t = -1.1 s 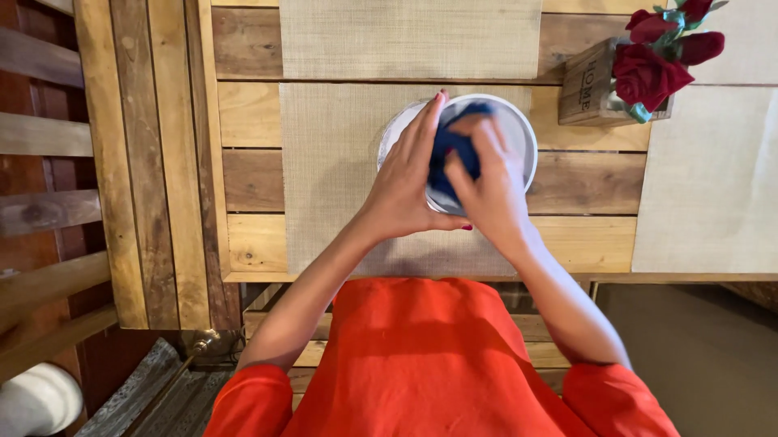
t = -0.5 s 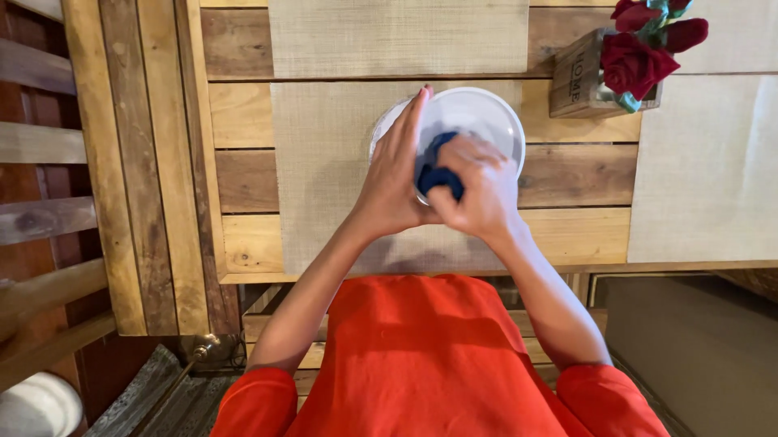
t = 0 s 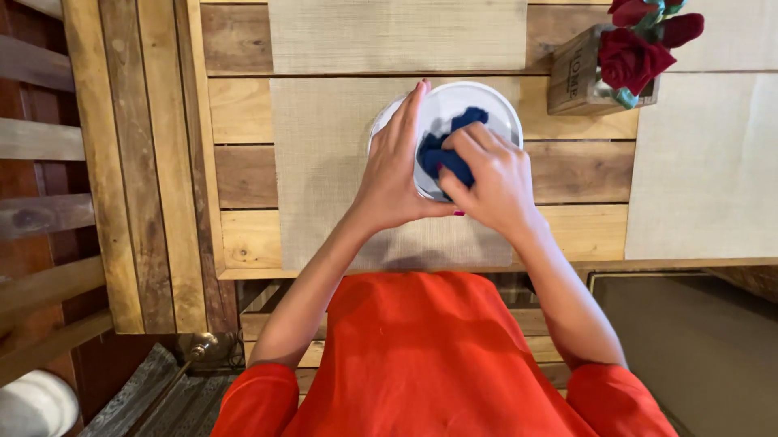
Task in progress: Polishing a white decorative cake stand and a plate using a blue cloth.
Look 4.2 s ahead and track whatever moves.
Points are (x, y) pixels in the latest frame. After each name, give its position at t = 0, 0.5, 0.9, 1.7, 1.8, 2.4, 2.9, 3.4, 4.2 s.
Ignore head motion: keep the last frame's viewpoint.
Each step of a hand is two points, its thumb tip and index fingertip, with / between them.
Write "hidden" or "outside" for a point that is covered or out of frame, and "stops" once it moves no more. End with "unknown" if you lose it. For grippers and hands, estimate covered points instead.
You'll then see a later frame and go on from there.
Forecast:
blue cloth: (450, 151) (513, 152) (494, 189) (351, 212) (357, 212) (350, 212) (348, 203) (304, 159) (334, 155)
white decorative cake stand: (447, 142) (451, 152) (454, 154) (432, 153) (434, 151) (409, 156) (404, 151) (382, 147) (404, 95)
left hand: (463, 212)/(416, 85) (477, 226)/(459, 105) (488, 207)/(476, 141) (357, 194)/(365, 175) (367, 190)/(374, 176) (383, 188)/(378, 170) (372, 169)/(362, 157) (344, 167)/(334, 139) (371, 162)/(368, 125)
right hand: (444, 170)/(450, 152) (529, 144)/(521, 127) (501, 193)/(514, 155) (397, 179)/(393, 127) (403, 178)/(391, 133) (371, 207)/(352, 171) (435, 174)/(459, 155) (405, 167)/(408, 157) (438, 138)/(442, 99)

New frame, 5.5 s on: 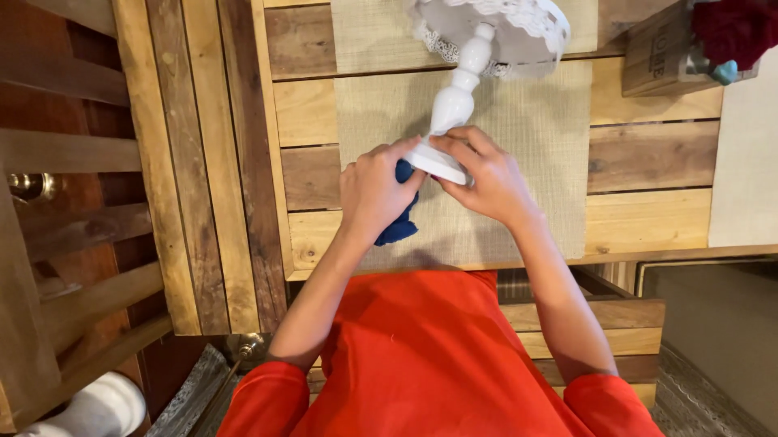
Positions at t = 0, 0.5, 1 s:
blue cloth: (397, 204) (402, 198) (418, 198)
left hand: (424, 170)/(419, 137) (433, 185)/(430, 152) (450, 184)/(447, 164)
right hand: (438, 177)/(433, 142) (459, 188)/(451, 144) (464, 181)/(456, 141)

